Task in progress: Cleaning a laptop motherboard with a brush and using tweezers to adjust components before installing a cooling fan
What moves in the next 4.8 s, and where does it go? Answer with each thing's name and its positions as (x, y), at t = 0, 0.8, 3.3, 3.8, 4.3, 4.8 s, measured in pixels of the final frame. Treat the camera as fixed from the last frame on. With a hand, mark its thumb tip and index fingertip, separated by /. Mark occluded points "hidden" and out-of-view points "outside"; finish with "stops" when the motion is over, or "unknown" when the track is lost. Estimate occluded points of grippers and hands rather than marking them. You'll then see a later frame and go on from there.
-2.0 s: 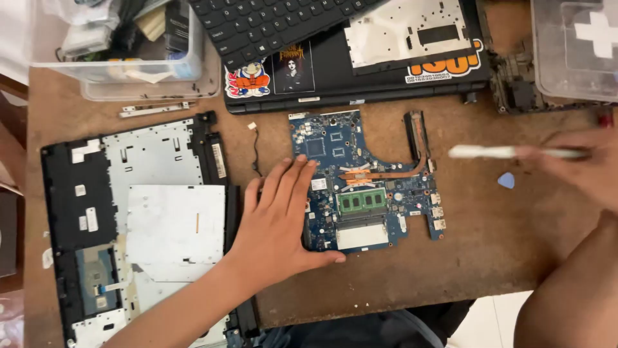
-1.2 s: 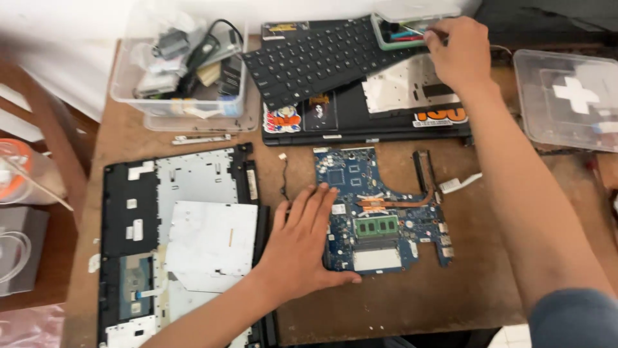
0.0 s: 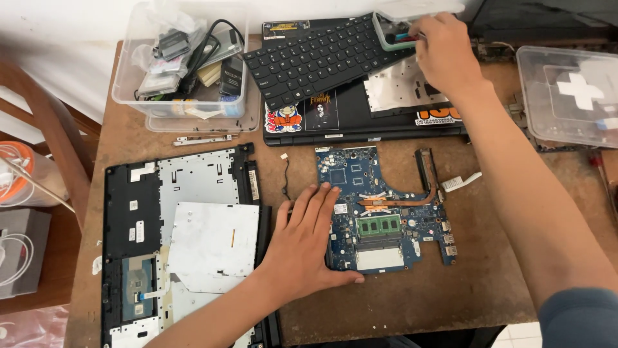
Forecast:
right hand: (425, 35)/(413, 33) (428, 33)/(431, 35) (460, 49)/(449, 49) unknown

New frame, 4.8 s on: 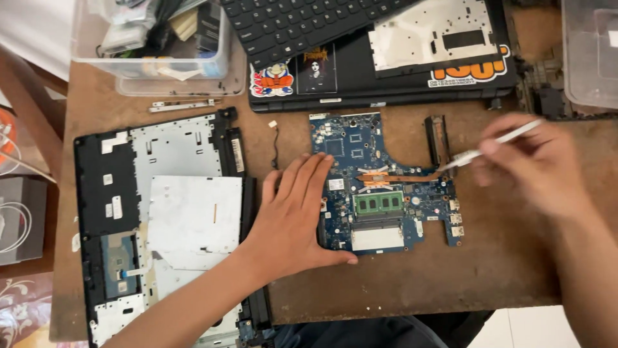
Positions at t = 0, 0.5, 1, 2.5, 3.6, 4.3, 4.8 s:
metal tweezers: (491, 145) (458, 165) (464, 157) (444, 163) stops
right hand: (485, 145)/(487, 142) (445, 173)/(440, 169) (450, 167)/(453, 155) (427, 170)/(427, 162) stops

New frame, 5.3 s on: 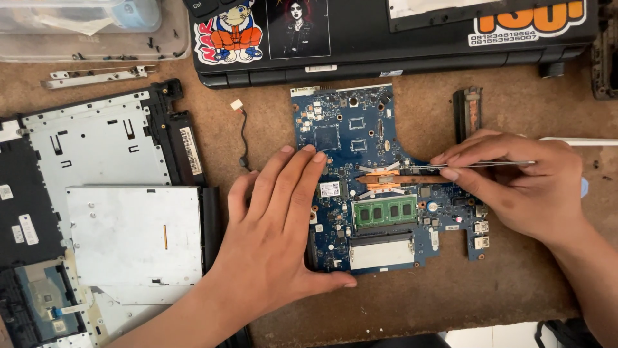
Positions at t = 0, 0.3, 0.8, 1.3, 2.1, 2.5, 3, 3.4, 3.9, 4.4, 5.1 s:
metal tweezers: (473, 164) (474, 164) (472, 164) (472, 164) (486, 159) (486, 159) (486, 158) (483, 158) (478, 158) (486, 156) (446, 136)
left hand: (361, 286)/(317, 158) (360, 286)/(318, 158) (361, 287)/(318, 158) (360, 286)/(318, 159) (360, 286)/(318, 158) (360, 286)/(317, 158) (360, 286)/(318, 157) (360, 286)/(317, 158) (360, 287)/(316, 160) (359, 290)/(316, 163) (359, 288)/(300, 157)
right hand: (445, 175)/(451, 164) (444, 175)/(451, 165) (443, 175)/(449, 164) (445, 174)/(448, 165) (456, 168)/(465, 161) (456, 169)/(464, 162) (456, 167)/(466, 158) (455, 169)/(462, 160) (452, 166)/(457, 160) (456, 166)/(461, 156) (415, 147)/(422, 135)

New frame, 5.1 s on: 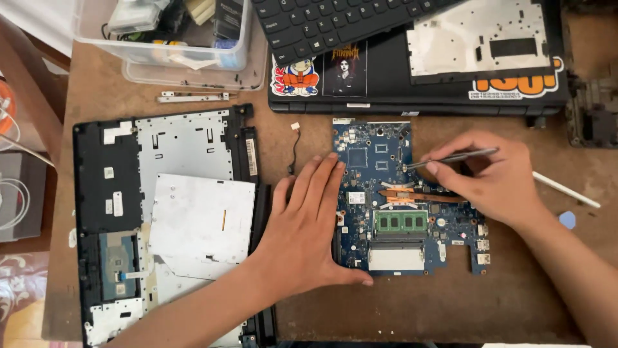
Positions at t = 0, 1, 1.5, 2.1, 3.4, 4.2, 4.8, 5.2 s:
metal tweezers: (452, 159) (453, 160) (451, 165) (451, 163) (466, 149) (449, 207) (423, 209) (419, 210)
left hand: (375, 283)/(338, 164) (376, 281)/(339, 163) (377, 281)/(340, 163) (378, 281)/(339, 163) (349, 203)/(320, 138) (344, 175)/(344, 146) stops
right hand: (427, 166)/(433, 157) (427, 168)/(433, 162) (425, 173)/(432, 166) (424, 172)/(432, 165) (449, 150)/(454, 145) (430, 217)/(432, 204) (410, 220)/(414, 206) (411, 218)/(415, 203)

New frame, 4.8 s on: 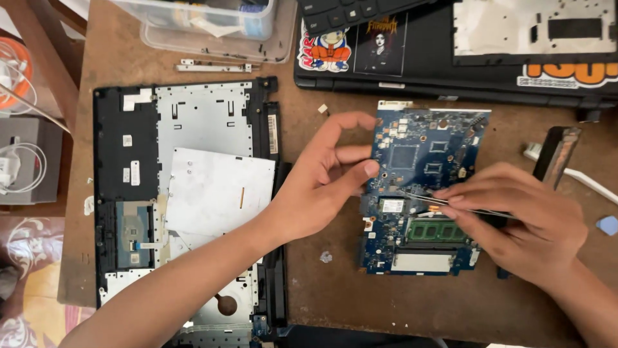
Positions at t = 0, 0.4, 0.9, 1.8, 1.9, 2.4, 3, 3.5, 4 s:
metal tweezers: (459, 205) (454, 206) (452, 203) (454, 201) (454, 200) (452, 199) (453, 195) (449, 193) (463, 193)
right hand: (443, 215)/(449, 201) (443, 213)/(449, 198) (444, 210)/(450, 202) (440, 209)/(449, 199) (440, 210)/(448, 197) (444, 208)/(449, 198) (438, 200)/(449, 194) (437, 197)/(448, 191) (446, 198)/(459, 187)

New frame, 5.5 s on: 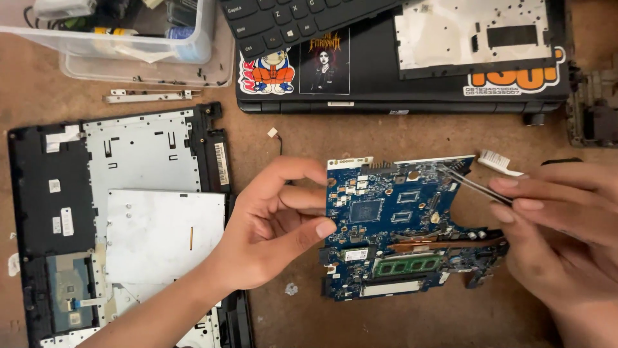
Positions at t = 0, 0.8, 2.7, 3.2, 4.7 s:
metal tweezers: (492, 194) (522, 191) (595, 170) (545, 192) (528, 200)
blue laptop motherboard with copper heat pipe: (406, 237) (404, 237) (409, 244) (413, 249) (417, 251)
right hand: (497, 202)/(523, 210) (543, 200)/(560, 209) outside/(580, 161) (530, 193)/(553, 176) (504, 197)/(536, 203)

